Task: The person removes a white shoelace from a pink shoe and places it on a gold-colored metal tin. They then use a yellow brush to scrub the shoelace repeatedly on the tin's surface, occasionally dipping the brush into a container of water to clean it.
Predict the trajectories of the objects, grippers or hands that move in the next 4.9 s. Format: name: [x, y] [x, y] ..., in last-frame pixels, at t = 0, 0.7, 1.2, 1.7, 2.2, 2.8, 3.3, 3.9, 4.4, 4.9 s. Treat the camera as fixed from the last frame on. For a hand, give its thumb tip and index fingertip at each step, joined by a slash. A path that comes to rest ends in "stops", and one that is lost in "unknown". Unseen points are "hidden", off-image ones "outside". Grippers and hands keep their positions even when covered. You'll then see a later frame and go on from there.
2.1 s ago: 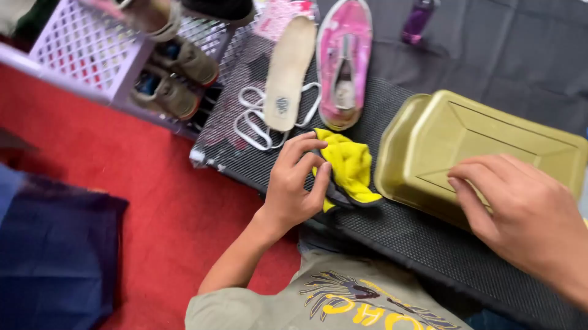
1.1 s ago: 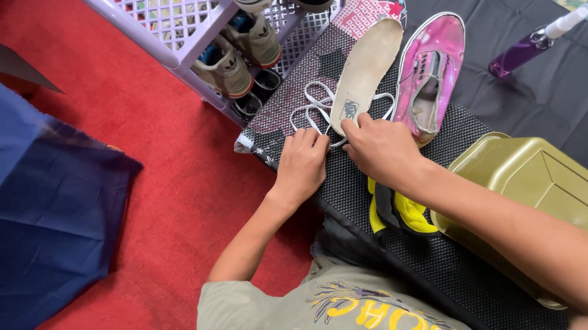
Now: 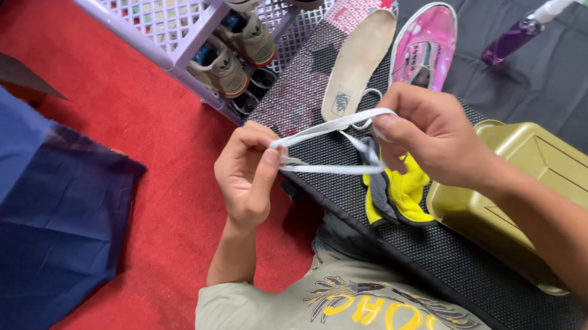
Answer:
white shoelace: [331, 127] [412, 179] [424, 171] [403, 164] [424, 169] [432, 168] [397, 155] [425, 191] [471, 206] [465, 202]
yellow and gray cloth: [398, 191] [398, 191] [398, 180] [376, 154] [376, 142] stops
left hand: [274, 148]/[276, 151] [454, 196]/[455, 192] [402, 220]/[409, 162] [342, 176]/[367, 155] [488, 215]/[501, 150] [458, 193]/[481, 160] outside/[587, 215] [498, 193]/[464, 188] [559, 205]/[567, 206] [537, 217]/[542, 209]
right hand: [378, 120]/[382, 135] [443, 201]/[452, 179] [520, 151]/[503, 163] [505, 151]/[492, 161] [491, 187]/[487, 191] outside outside outside outside [587, 209]/outside

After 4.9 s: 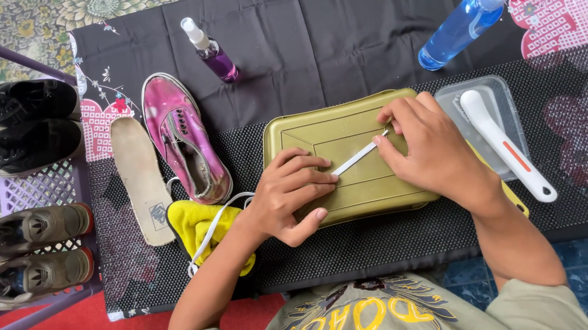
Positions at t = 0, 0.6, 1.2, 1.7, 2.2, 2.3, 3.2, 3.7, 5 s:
yellow scrub brush: [508, 191] [508, 191] [508, 191] [474, 160] [466, 149] [464, 147] [452, 147] [474, 151] [519, 162]
left hand: [326, 210]/[333, 190] [321, 226]/[333, 182] [316, 218]/[331, 180] stops
right hand: [381, 137]/[386, 128] [381, 137]/[387, 129] [481, 126]/[481, 122] [470, 176]/[481, 161] [463, 168]/[471, 150] [464, 167]/[469, 151] [464, 179]/[458, 150] [479, 170]/[480, 151] [513, 175]/[538, 154]

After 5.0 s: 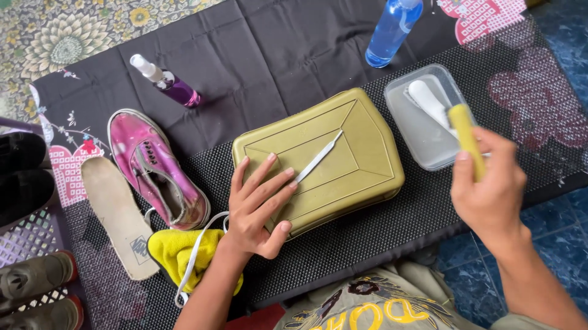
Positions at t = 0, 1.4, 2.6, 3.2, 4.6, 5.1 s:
white shoelace: [303, 174] [296, 178] [297, 179] [296, 178] [296, 179] [293, 185]
yellow scrub brush: [468, 139] [365, 142] [371, 135] [352, 155] [366, 145] [338, 180]
right hand: [467, 153]/[484, 129] [367, 162]/[350, 134] [375, 160]/[354, 129] [358, 170]/[337, 153] [370, 157]/[348, 141] [347, 193]/[317, 172]

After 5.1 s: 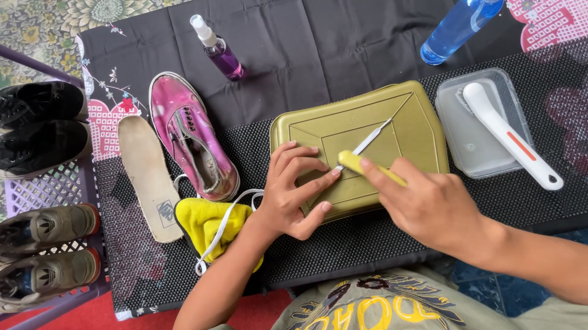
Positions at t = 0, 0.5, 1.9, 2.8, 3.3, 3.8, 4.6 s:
yellow scrub brush: [379, 172] [410, 143] [416, 132] [412, 133] [385, 164] [421, 135] [412, 141]
right hand: [386, 186]/[361, 160] [416, 154]/[394, 136] [419, 149]/[400, 117] [421, 140]/[396, 124] [391, 178]/[366, 157] [423, 154]/[403, 124] [420, 152]/[395, 134]

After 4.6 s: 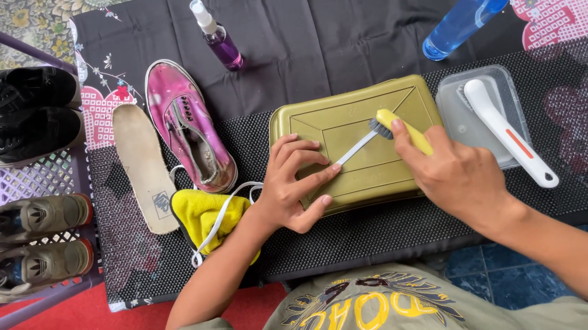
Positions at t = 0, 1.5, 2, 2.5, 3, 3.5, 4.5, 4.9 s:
yellow scrub brush: [413, 135] [379, 166] [414, 133] [382, 162] [411, 136] [387, 160] [379, 153] [395, 151]
right hand: [420, 146]/[396, 127] [382, 179]/[359, 159] [421, 144]/[397, 124] [384, 179]/[364, 155] [412, 149]/[396, 128] [393, 174]/[363, 147] [396, 170]/[366, 142] [407, 162]/[376, 143]

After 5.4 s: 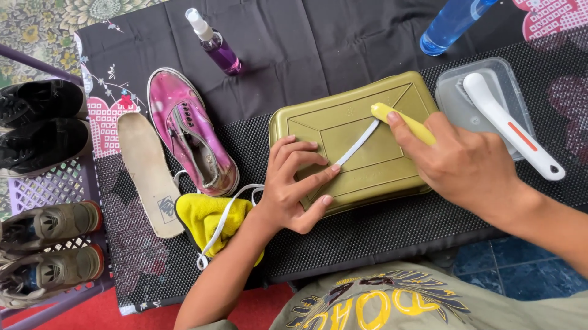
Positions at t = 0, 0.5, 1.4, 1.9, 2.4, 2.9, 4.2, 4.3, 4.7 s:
yellow scrub brush: [412, 126] [384, 155] [380, 159] [410, 130] [385, 164] [418, 126] [387, 152] [374, 163] [397, 139]
right hand: [431, 136]/[392, 118] [395, 161]/[362, 149] [383, 174]/[361, 153] [419, 141]/[394, 125] [391, 179]/[362, 156] [429, 135]/[402, 118] [400, 163]/[359, 143] [381, 178]/[353, 158] [405, 147]/[379, 133]

